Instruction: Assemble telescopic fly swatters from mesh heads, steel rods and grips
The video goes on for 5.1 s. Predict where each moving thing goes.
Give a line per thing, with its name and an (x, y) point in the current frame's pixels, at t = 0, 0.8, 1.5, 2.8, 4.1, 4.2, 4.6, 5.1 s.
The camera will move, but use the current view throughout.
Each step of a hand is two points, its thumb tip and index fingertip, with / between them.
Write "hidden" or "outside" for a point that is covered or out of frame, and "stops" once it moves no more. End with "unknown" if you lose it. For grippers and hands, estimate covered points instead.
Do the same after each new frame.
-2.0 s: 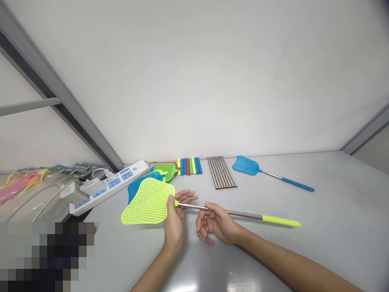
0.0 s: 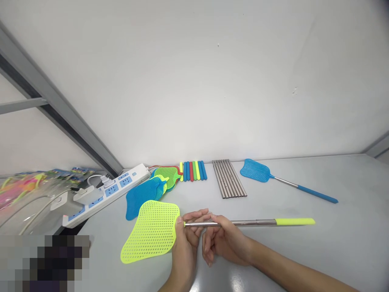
left hand: (182, 215)/(200, 216) (185, 217)/(202, 222) (188, 218)/(206, 222) (203, 219)/(210, 231) (205, 224)/(206, 222) (205, 225)/(206, 223) (209, 224)/(207, 221) (208, 223)/(207, 222)
right hand: (215, 211)/(208, 250) (213, 213)/(205, 254) (212, 215)/(215, 257) (212, 211)/(210, 243) (211, 215)/(207, 244) (211, 215)/(209, 246) (211, 216)/(210, 243) (211, 215)/(211, 243)

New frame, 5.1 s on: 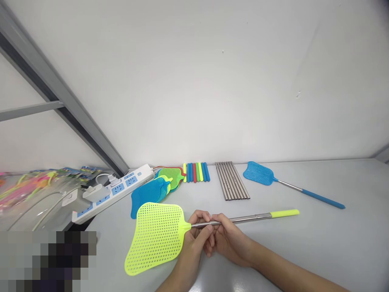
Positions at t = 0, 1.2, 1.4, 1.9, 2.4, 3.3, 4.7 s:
left hand: (211, 223)/(210, 222) (211, 224)/(210, 223) (211, 225)/(210, 223) (215, 225)/(214, 223) (215, 224)/(213, 220) (215, 223)/(213, 223) (170, 199)/(176, 192)
right hand: (214, 216)/(214, 243) (214, 215)/(212, 244) (214, 216)/(213, 245) (217, 213)/(216, 241) (220, 213)/(221, 245) (218, 214)/(222, 242) (223, 216)/(223, 247)

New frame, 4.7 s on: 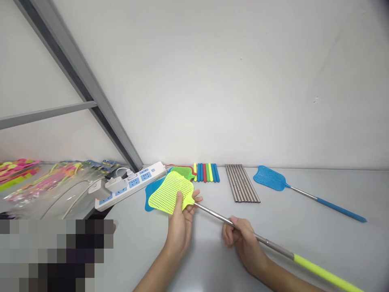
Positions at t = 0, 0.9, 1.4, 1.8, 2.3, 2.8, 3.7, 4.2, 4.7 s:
neon yellow telescopic fly swatter: (220, 217) (219, 219) (228, 222) (227, 217) (227, 215) (226, 209) (218, 204) stops
left hand: (184, 194)/(188, 188) (183, 203)/(193, 195) (193, 208)/(203, 201) (197, 206)/(208, 201) (201, 204)/(208, 203) (198, 203)/(201, 198) (188, 202)/(195, 195) stops
right hand: (233, 215)/(233, 245) (233, 216)/(232, 248) (231, 215)/(228, 247) (232, 211)/(228, 239) (233, 207)/(230, 235) (241, 199)/(247, 215) (256, 193)/(260, 207) (253, 193)/(257, 207) (253, 193)/(256, 207)

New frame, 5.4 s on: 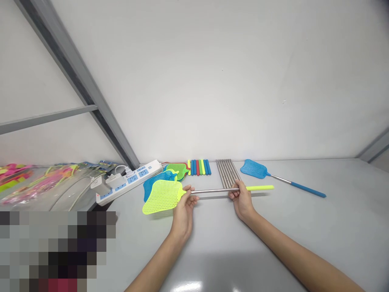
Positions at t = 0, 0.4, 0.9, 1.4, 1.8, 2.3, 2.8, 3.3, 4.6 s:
neon yellow telescopic fly swatter: (205, 191) (206, 190) (206, 192) (206, 192) (206, 191) (208, 190) (206, 191) (195, 208) (204, 199)
left hand: (190, 191)/(190, 186) (193, 192)/(189, 187) (192, 195)/(188, 188) (192, 194)/(189, 187) (192, 194)/(189, 185) (194, 191)/(189, 182) (189, 189)/(192, 186) (209, 197)/(216, 213) (202, 192)/(210, 201)
right hand: (238, 180)/(240, 191) (238, 181)/(241, 191) (238, 181)/(241, 191) (238, 181)/(241, 191) (238, 181)/(241, 191) (240, 180)/(242, 190) (237, 181)/(238, 192) (224, 194)/(233, 210) (227, 191)/(235, 206)

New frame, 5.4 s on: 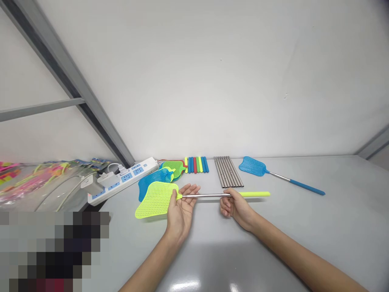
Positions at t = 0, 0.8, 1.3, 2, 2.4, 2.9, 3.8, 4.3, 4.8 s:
neon yellow telescopic fly swatter: (201, 195) (199, 207) (201, 209) (202, 207) (203, 207) (203, 203) (203, 202) (202, 199) (202, 198)
left hand: (180, 189)/(189, 185) (178, 205)/(186, 203) (181, 205)/(190, 205) (181, 202)/(193, 203) (183, 201)/(194, 203) (185, 197)/(196, 198) (185, 195)/(196, 192) (186, 192)/(193, 186) (190, 191)/(193, 183)
right hand: (225, 191)/(232, 206) (220, 196)/(224, 215) (219, 198)/(223, 219) (220, 196)/(222, 219) (220, 197)/(221, 220) (221, 195)/(220, 216) (221, 194)/(220, 214) (221, 193)/(219, 210) (221, 192)/(220, 206)

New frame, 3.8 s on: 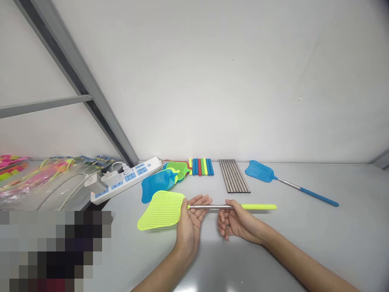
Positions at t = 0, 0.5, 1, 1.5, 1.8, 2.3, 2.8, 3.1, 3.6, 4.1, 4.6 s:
neon yellow telescopic fly swatter: (208, 207) (208, 204) (207, 202) (212, 200) (213, 200) (213, 197) (212, 198) stops
left hand: (190, 199)/(201, 196) (190, 196)/(198, 190) (196, 195)/(199, 186) (204, 200)/(203, 186) (204, 200)/(205, 187) (202, 199)/(206, 194) (202, 199)/(200, 196) (202, 199)/(200, 195) (204, 200)/(201, 197) (203, 197)/(200, 198) (195, 193)/(205, 204)
right hand: (227, 200)/(226, 221) (227, 199)/(225, 216) (227, 198)/(226, 213) (231, 194)/(232, 209) stops

